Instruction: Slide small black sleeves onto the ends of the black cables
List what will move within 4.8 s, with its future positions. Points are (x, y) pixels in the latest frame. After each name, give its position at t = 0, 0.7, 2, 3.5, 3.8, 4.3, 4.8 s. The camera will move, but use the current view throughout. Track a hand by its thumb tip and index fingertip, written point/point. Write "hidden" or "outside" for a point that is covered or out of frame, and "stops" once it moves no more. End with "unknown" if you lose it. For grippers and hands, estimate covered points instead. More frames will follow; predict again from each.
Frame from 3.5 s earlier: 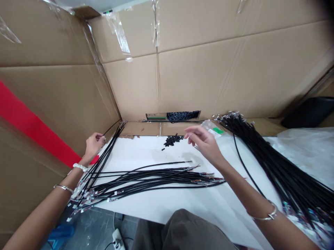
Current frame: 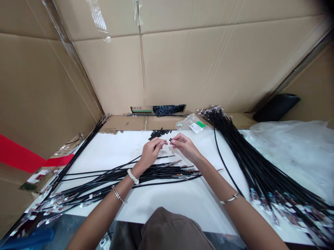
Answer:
black cable: (115, 169) (111, 168) (107, 168) (111, 166) stops
small black sleeve: (170, 140) (168, 148) hidden (164, 150) stops
left hand: (164, 142)/(167, 146) (159, 147)/(164, 147) (164, 150)/(166, 151) (162, 149)/(163, 151) stops
right hand: (172, 141)/(175, 141) (169, 147)/(167, 145) (167, 151)/(171, 154) (163, 151)/(165, 154) (165, 150)/(164, 152) (165, 151)/(167, 151) (165, 151)/(167, 151)

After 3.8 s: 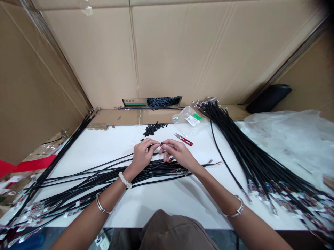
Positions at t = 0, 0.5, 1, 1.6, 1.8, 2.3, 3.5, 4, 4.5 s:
black cable: (99, 167) (99, 167) (99, 166) (99, 166) (99, 165) (98, 166) (91, 166) (93, 164) (94, 161)
small black sleeve: (161, 144) (162, 144) (161, 144) (162, 145) (162, 145) (162, 145) (159, 148) (158, 149) (158, 151)
left hand: (158, 144)/(160, 147) (158, 144)/(160, 146) (158, 144)/(160, 146) (159, 146)/(160, 147) (159, 146)/(160, 148) (159, 146)/(160, 148) (152, 148)/(152, 153) (155, 150)/(155, 154) (156, 151)/(156, 154)

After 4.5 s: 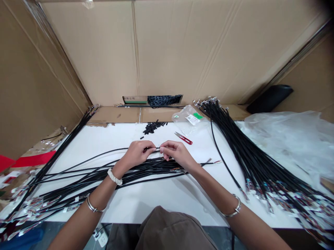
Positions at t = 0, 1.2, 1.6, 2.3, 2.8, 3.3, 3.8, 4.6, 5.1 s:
black cable: (94, 157) (92, 165) (93, 164) (93, 162) (93, 160) (93, 160) (93, 160) (92, 164) (90, 168)
small black sleeve: (158, 149) (159, 146) (160, 146) (160, 146) (160, 146) (160, 148) (161, 146) (162, 144) (160, 140)
left hand: (155, 149)/(155, 152) (156, 148)/(157, 151) (156, 147)/(157, 151) (156, 148)/(157, 150) (157, 148)/(158, 150) (156, 149)/(158, 151) (156, 148)/(158, 149) (153, 146)/(154, 149) (150, 144)/(152, 147)
right hand: (160, 149)/(160, 150) (161, 148)/(159, 147) (163, 147)/(162, 148) (163, 147)/(163, 148) (163, 147)/(163, 150) (162, 147)/(163, 150) (163, 146)/(163, 148) (173, 138)/(169, 136) (186, 140)/(184, 139)

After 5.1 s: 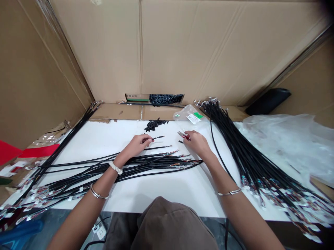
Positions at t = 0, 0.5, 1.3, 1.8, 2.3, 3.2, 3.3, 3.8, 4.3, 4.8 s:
black cable: (94, 160) (94, 161) (101, 162) stops
red thread snips: (185, 136) (188, 132) (168, 142) stops
right hand: (186, 138)/(184, 137) (186, 131)/(187, 131) (164, 141)/(167, 145) (164, 141)/(167, 143) stops

